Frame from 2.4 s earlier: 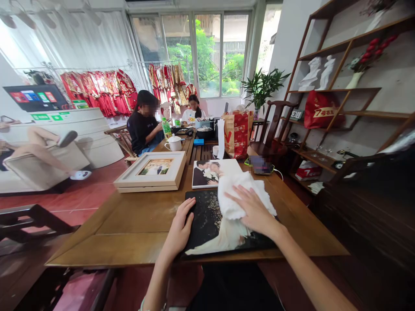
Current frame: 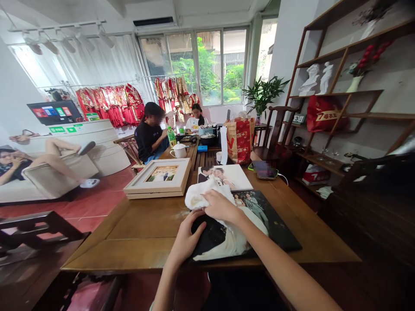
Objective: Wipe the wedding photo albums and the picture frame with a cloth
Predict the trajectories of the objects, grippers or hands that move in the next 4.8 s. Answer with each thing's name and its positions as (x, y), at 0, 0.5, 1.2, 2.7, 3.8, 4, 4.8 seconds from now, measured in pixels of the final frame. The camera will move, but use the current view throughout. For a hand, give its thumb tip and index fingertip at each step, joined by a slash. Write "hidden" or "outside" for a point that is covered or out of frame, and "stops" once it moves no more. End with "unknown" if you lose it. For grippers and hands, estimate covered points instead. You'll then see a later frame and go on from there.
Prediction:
white cleaning cloth: (207, 195) (263, 198) (252, 240) (231, 239) (260, 251) (265, 216) (262, 234)
left hand: (205, 222)/(208, 213) (205, 222)/(206, 209) (203, 222)/(203, 206) (198, 215)/(205, 208) (198, 219)/(205, 209) stops
right hand: (208, 207)/(200, 198) (264, 209)/(254, 197) (275, 267)/(242, 242) (236, 272)/(208, 236) (285, 283)/(252, 256) (284, 239)/(260, 216) (274, 259)/(243, 234)

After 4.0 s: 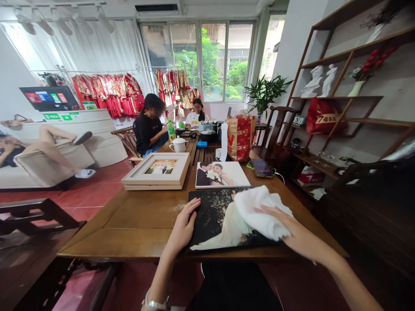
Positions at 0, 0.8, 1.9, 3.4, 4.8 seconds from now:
white cleaning cloth: (261, 212) (258, 228) (217, 184) (273, 215) (290, 224)
dark wedding photo panel with white back and stand: (235, 219) (235, 218) (237, 217) (212, 227) (212, 215)
left hand: (196, 212)/(203, 203) (196, 211)/(203, 203) (196, 212)/(202, 204) (177, 218)/(158, 201) (169, 226)/(169, 226)
right hand: (278, 233)/(256, 212) (268, 252)/(240, 227) (217, 203)/(205, 189) (293, 246)/(272, 221) (245, 236)/(245, 207)

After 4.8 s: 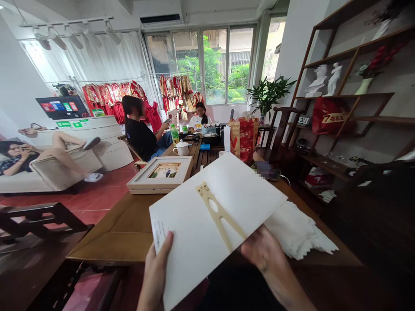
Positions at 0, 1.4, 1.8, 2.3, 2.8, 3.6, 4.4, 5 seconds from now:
white cleaning cloth: (295, 231) (305, 235) (288, 222) (286, 220) (306, 216) (274, 209) (276, 218) (283, 247)
dark wedding photo panel with white back and stand: (215, 220) (226, 234) (227, 225) (232, 222) stops
left hand: (172, 231)/(172, 231) (194, 221)/(192, 219) (200, 214)/(193, 213) (205, 222)/(194, 211) (204, 223)/(197, 205) (207, 222)/(204, 205) (201, 217)/(203, 204) (200, 218)/(202, 204)
right hand: (249, 242)/(249, 212) (320, 221)/(301, 225) (300, 210)/(282, 209) (302, 210)/(279, 205) (320, 207)/(302, 197) (276, 225)/(256, 203) (281, 233)/(261, 212) (296, 279)/(257, 243)

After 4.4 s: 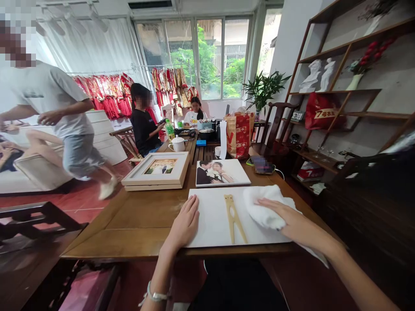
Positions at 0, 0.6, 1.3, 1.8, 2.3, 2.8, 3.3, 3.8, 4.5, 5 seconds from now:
white cleaning cloth: (271, 209) (277, 235) (254, 213) (253, 202) (237, 233) (230, 200) (230, 208) (224, 196) (261, 225) (265, 202)
right hand: (276, 222)/(256, 204) (289, 263)/(253, 232) (254, 238)/(228, 209) (248, 213)/(233, 193) (243, 267)/(212, 235) (221, 223)/(209, 201) (232, 228)/(217, 208) (214, 208)/(207, 199) (270, 251)/(244, 223) (278, 225)/(249, 202)

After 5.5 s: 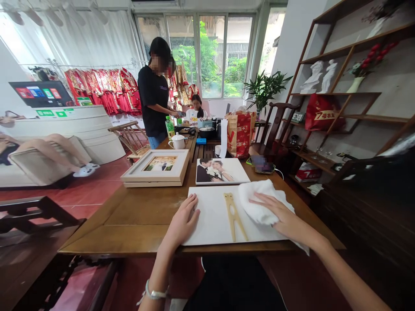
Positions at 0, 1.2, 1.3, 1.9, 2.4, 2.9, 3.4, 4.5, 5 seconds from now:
white cleaning cloth: (266, 204) (249, 200) (250, 211) (249, 194) (244, 238) (231, 196) (228, 242) (224, 235) (261, 193)
right hand: (276, 223)/(250, 201) (245, 218)/(225, 196) (256, 236)/(227, 210) (241, 204)/(230, 188) (264, 276)/(221, 238) (222, 211)/(213, 191) (252, 283)/(209, 251) (242, 269)/(216, 241) (273, 214)/(251, 193)

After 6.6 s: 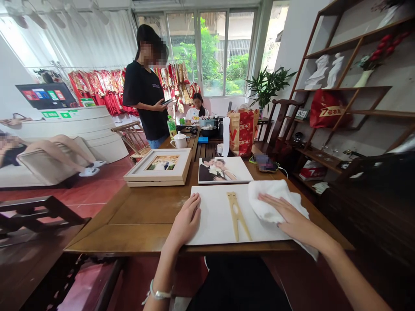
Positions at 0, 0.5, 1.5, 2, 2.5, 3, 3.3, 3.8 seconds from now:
white cleaning cloth: (278, 205) (273, 225) (270, 232) (248, 191) (247, 231) (236, 199) (244, 239) (231, 198)
right hand: (279, 222)/(258, 199) (286, 253)/(254, 225) (284, 261)/(251, 232) (241, 203)/(230, 187) (273, 268)/(237, 230) (226, 220)/(214, 199) (257, 282)/(219, 241) (220, 217)/(209, 194)

